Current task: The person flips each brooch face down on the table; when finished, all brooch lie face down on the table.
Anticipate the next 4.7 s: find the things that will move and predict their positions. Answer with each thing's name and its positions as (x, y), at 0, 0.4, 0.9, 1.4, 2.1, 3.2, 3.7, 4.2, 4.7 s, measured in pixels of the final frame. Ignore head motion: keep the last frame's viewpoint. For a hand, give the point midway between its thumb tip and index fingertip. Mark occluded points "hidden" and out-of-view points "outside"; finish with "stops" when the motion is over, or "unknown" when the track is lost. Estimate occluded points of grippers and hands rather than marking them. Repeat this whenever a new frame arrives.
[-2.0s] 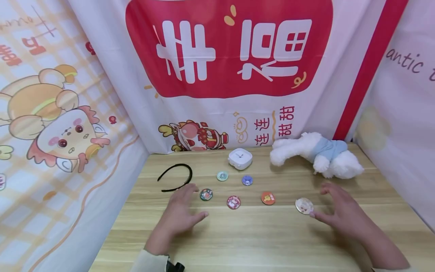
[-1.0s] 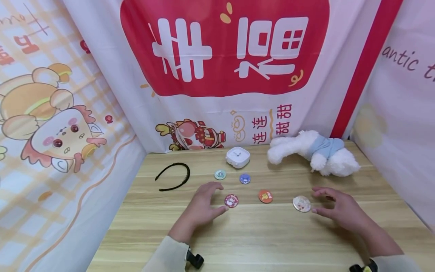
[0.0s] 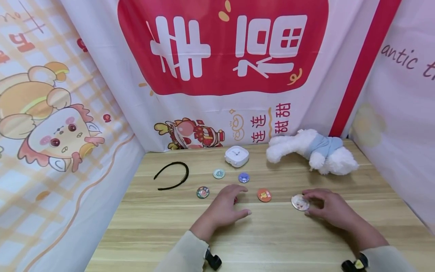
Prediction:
left hand: (245, 199) (259, 200) (275, 203) (285, 202) (292, 204) (294, 205) (294, 200) (293, 197) (296, 201)

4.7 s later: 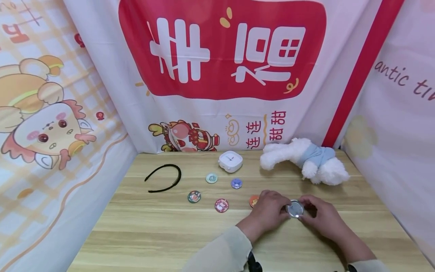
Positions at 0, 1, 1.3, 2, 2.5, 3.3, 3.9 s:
orange brooch: (255, 201) (255, 201) (255, 201) (256, 202) (257, 203) (271, 210) (272, 210)
left hand: (288, 209) (290, 212) (290, 212) (256, 201) (254, 203) (267, 211) (267, 212)
right hand: (294, 208) (294, 211) (294, 211) (295, 212) (294, 212) (294, 210) (270, 210)

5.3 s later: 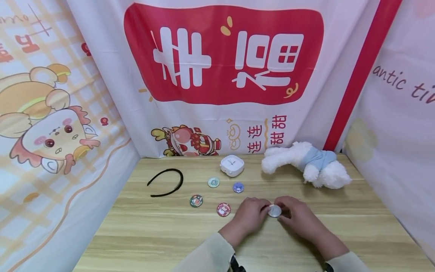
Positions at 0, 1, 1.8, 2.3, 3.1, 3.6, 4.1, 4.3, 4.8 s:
small blue brooch: (238, 187) (238, 187) (238, 187) (238, 187) (239, 187) (241, 189) (249, 202) (250, 207) (253, 213)
left hand: (268, 206) (273, 213) (272, 213) (271, 212) (237, 187) (240, 188) (248, 203) (249, 208) (251, 213)

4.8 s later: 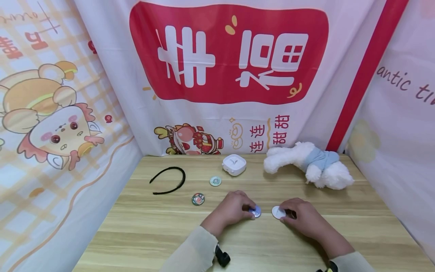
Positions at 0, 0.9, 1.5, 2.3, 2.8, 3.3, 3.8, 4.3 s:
right hand: (276, 213) (253, 214) (253, 210) (254, 208) (255, 210) stops

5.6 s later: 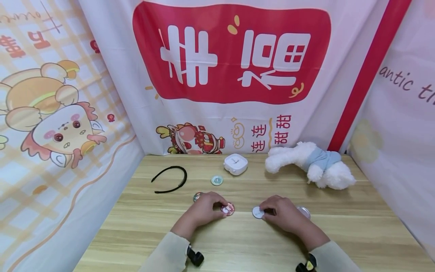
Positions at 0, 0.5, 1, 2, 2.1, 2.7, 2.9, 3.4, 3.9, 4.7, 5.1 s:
red and white patterned brooch: (228, 209) (237, 212) (239, 213) (238, 213) (237, 210) (238, 207) (239, 209) (239, 211) stops
left hand: (225, 209) (233, 212) (235, 213) (235, 213) (235, 210) (233, 205) (233, 205) (234, 209) stops
right hand: (257, 211) (257, 212) (254, 211) (235, 214) (235, 211) (237, 206) (237, 208) (238, 210) stops

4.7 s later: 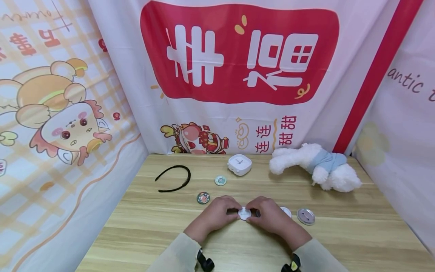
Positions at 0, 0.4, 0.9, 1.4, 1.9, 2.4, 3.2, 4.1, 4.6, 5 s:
mint green brooch: (220, 181) (220, 181) (220, 181) (220, 180) (221, 181) (223, 187) (225, 213) (227, 213) (226, 214) (226, 208)
left hand: (238, 211) (238, 211) (231, 196) (218, 179) (219, 179) (221, 186) (223, 212) (222, 214) (223, 213) (221, 205)
right hand: (242, 213) (242, 213) (242, 213) (242, 214) (243, 214) (243, 214) (243, 214) (230, 214) (224, 215) (227, 206)

